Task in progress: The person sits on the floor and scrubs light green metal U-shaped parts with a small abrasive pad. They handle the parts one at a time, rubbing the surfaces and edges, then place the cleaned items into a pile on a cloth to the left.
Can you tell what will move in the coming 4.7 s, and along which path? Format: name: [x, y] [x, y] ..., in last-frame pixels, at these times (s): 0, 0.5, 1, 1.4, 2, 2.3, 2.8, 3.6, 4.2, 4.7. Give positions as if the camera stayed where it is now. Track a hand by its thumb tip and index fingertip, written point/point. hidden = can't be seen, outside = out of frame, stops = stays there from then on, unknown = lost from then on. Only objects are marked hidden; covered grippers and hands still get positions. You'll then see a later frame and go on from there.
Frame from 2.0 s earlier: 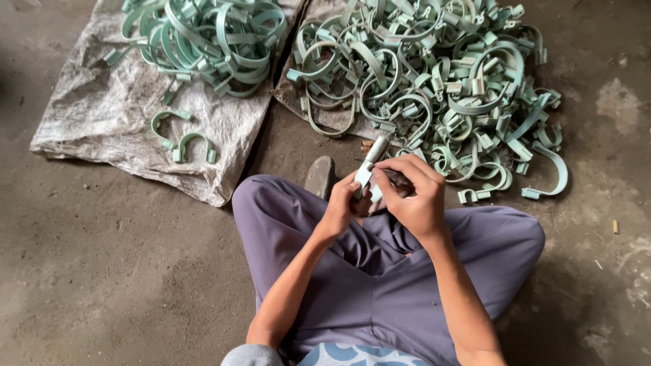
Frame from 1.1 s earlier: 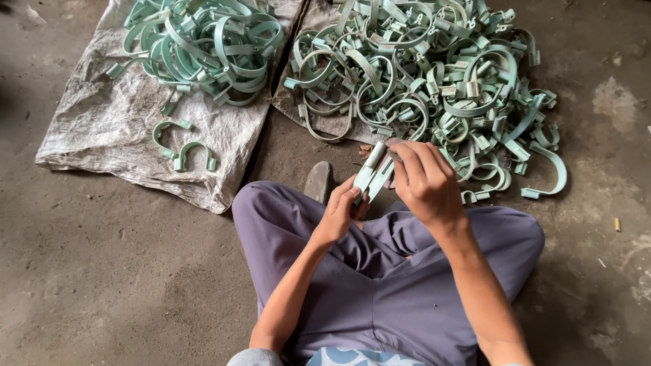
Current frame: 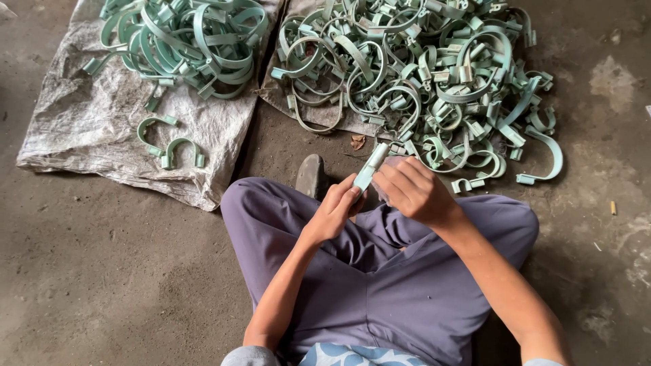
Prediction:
light green U-shaped clamp: [369, 170] [352, 169] [355, 169] [418, 172] [435, 190] [448, 190] [433, 211] [426, 188] [525, 189] [472, 162]
purplish-brown abrasive pad: [389, 175] [385, 189] [395, 190] [414, 190] [435, 172] [480, 190] [487, 233] [482, 246] [445, 211] [489, 196]
left hand: [357, 184]/[362, 203] [365, 191]/[360, 193] [372, 194]/[366, 196] [416, 213]/[418, 213] [402, 268]/[398, 231] [453, 259]/[443, 259] [413, 248]/[422, 237] [425, 238]/[428, 254] [386, 243]/[397, 243] [331, 231]/[391, 205]
right hand: [389, 180]/[372, 173] [382, 159]/[378, 158] [422, 171]/[420, 173] [424, 159]/[426, 152] [456, 143]/[460, 141] [469, 143]/[475, 162] [478, 195]/[471, 231] [485, 197]/[502, 179] [527, 138]/[520, 145] [547, 141]/[532, 147]

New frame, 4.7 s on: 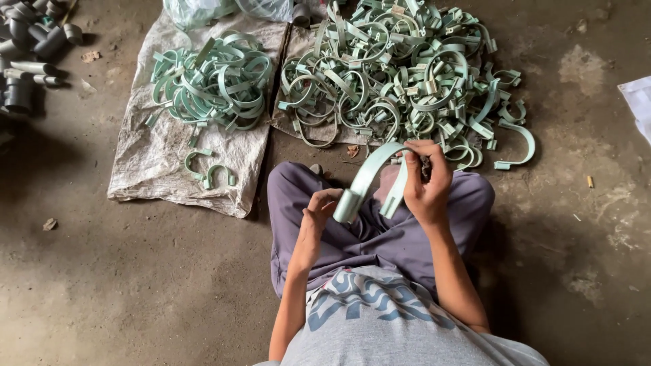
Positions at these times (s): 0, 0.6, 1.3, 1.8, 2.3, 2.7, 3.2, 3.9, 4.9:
light green U-shaped clamp: [376, 166] [362, 159] [339, 138] [330, 135] [327, 165] [342, 187] [348, 185] [362, 177] [349, 185]
purplish-brown abrasive pad: [390, 183] [389, 183] [363, 188] [351, 189] [364, 184] [355, 202] [363, 194] [375, 185] [364, 188]
left hand: [304, 209]/[343, 194] [338, 185]/[357, 188] [337, 175]/[352, 164] [327, 176]/[346, 165] [332, 193]/[342, 189] [337, 210]/[348, 210] [339, 214]/[346, 221] [337, 226]/[345, 222] [316, 218]/[317, 220]
right hand: [412, 151]/[409, 154] [394, 146]/[411, 129] [349, 174]/[350, 170] [339, 171]/[336, 170] [362, 162]/[361, 162] [344, 188]/[347, 188] [354, 167]/[355, 169] [385, 154]/[386, 158] [362, 173]/[362, 174]

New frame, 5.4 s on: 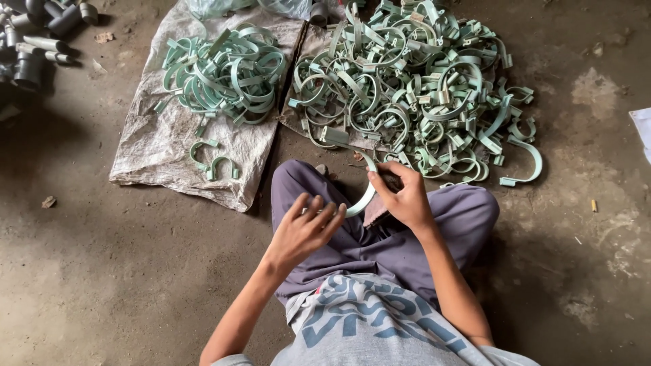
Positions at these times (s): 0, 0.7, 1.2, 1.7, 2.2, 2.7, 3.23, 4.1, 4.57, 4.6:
light green U-shaped clamp: [367, 178] [366, 184] [354, 162] [362, 170] [298, 166] outside [217, 51] hidden hidden hidden
purplish-brown abrasive pad: [378, 203] [386, 182] [377, 196] [373, 188] [387, 208] [380, 194] [381, 190] [395, 207] [395, 238] [394, 241]
left hand: [335, 214]/[340, 213] [350, 218]/[360, 213] [338, 197]/[351, 204] [338, 196]/[352, 203] [287, 191]/[290, 201] [154, 40]/[151, 37] [239, 119]/[230, 108] [400, 228]/[397, 198] [395, 258]/[389, 249] [396, 260]/[389, 252]
right hand: [369, 172]/[369, 172] [383, 152]/[375, 146] [378, 183]/[373, 168] [369, 172]/[371, 180] [410, 200]/[415, 201] [404, 174]/[408, 173] [408, 167]/[413, 169] [386, 203]/[391, 203] [394, 257]/[400, 243] [395, 259]/[402, 250]

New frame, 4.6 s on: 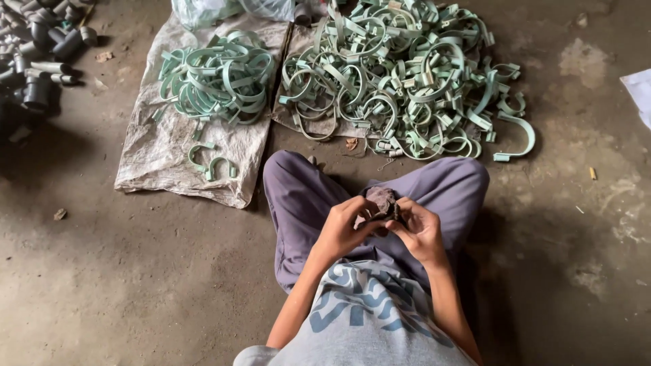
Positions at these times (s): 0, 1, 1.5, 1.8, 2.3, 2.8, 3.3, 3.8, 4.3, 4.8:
purplish-brown abrasive pad: [380, 204] [386, 177] [387, 109] [378, 107] [425, 121] [463, 161] [434, 151] [441, 140] [453, 87] [455, 121]
light green U-shaped clamp: [333, 74] [333, 74] [333, 74] [333, 74] [333, 74] [333, 74] [341, 74] [347, 48] [440, 66] [457, 20]
left hand: [383, 222]/[375, 214] [364, 150]/[381, 157] [386, 80]/[378, 55] [386, 85]/[380, 46] [378, 75]/[366, 50] [322, 111]/[321, 103] [348, 90]/[334, 82] [361, 61]/[353, 56] [410, 76]/[404, 82] [398, 97]/[390, 69]
right hand: [383, 222]/[388, 213] [431, 146]/[421, 148] [421, 110]/[416, 86] [411, 119]/[415, 111] [465, 55]/[474, 42] [460, 124]/[457, 133] [433, 156]/[413, 138] [432, 141]/[417, 118] [450, 76]/[462, 59] [456, 76]/[459, 74]

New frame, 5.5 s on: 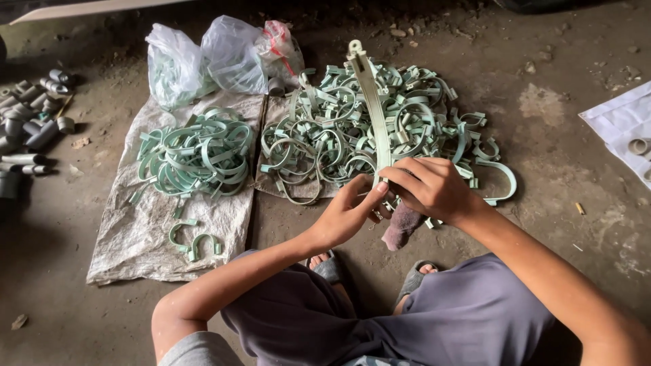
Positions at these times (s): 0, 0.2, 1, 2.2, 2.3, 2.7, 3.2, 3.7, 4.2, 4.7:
purplish-brown abrasive pad: [405, 219] [395, 201] [409, 172] [370, 194] [369, 194] [365, 199] [374, 186] [388, 207] [385, 217] [396, 170]
light green U-shaped clamp: [377, 124] [362, 116] [405, 124] [351, 179] [352, 171] [363, 168] [362, 164] [363, 169] [367, 169] [373, 179]
left hand: [387, 184]/[388, 191] [364, 181]/[369, 184] [381, 181]/[389, 170] [358, 201]/[365, 205] [352, 198]/[360, 203] [344, 204]/[358, 213] [351, 203]/[360, 206] [355, 203]/[365, 213] [354, 205]/[365, 214] [364, 208]/[372, 220]
right hand: [391, 176]/[380, 170] [372, 169]/[362, 164] [391, 161]/[391, 152] [354, 183]/[350, 179] [355, 180]/[350, 177] [352, 203]/[348, 200] [361, 180]/[361, 183] [379, 168]/[376, 169] [361, 197]/[360, 194] [382, 165]/[381, 166]

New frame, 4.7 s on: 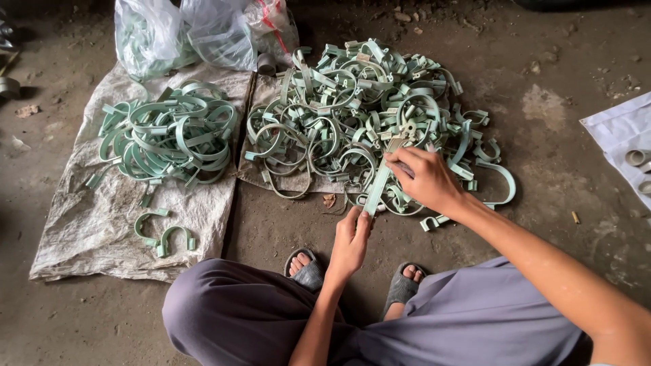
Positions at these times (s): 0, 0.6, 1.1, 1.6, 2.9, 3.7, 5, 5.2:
purplish-brown abrasive pad: [405, 171] [396, 231] [406, 226] [397, 211] [417, 207] [396, 212] [410, 221] [409, 223]
light green U-shaped clamp: [380, 181] [382, 173] [378, 185] [375, 189] [374, 200] [366, 218] [373, 221] [373, 222]
left hand: [364, 212]/[372, 227] [369, 229]/[364, 202] [367, 225]/[374, 238] [367, 229]/[377, 237] [351, 223]/[361, 231] [356, 222]/[371, 219] [362, 225]/[379, 224] [363, 225]/[379, 224]
right hand: [388, 164]/[387, 165] [375, 192]/[373, 180] [379, 193]/[385, 184] [371, 201]/[371, 196] [405, 165]/[399, 158] [374, 201]/[373, 193] [395, 215]/[382, 198] [393, 214]/[386, 195]

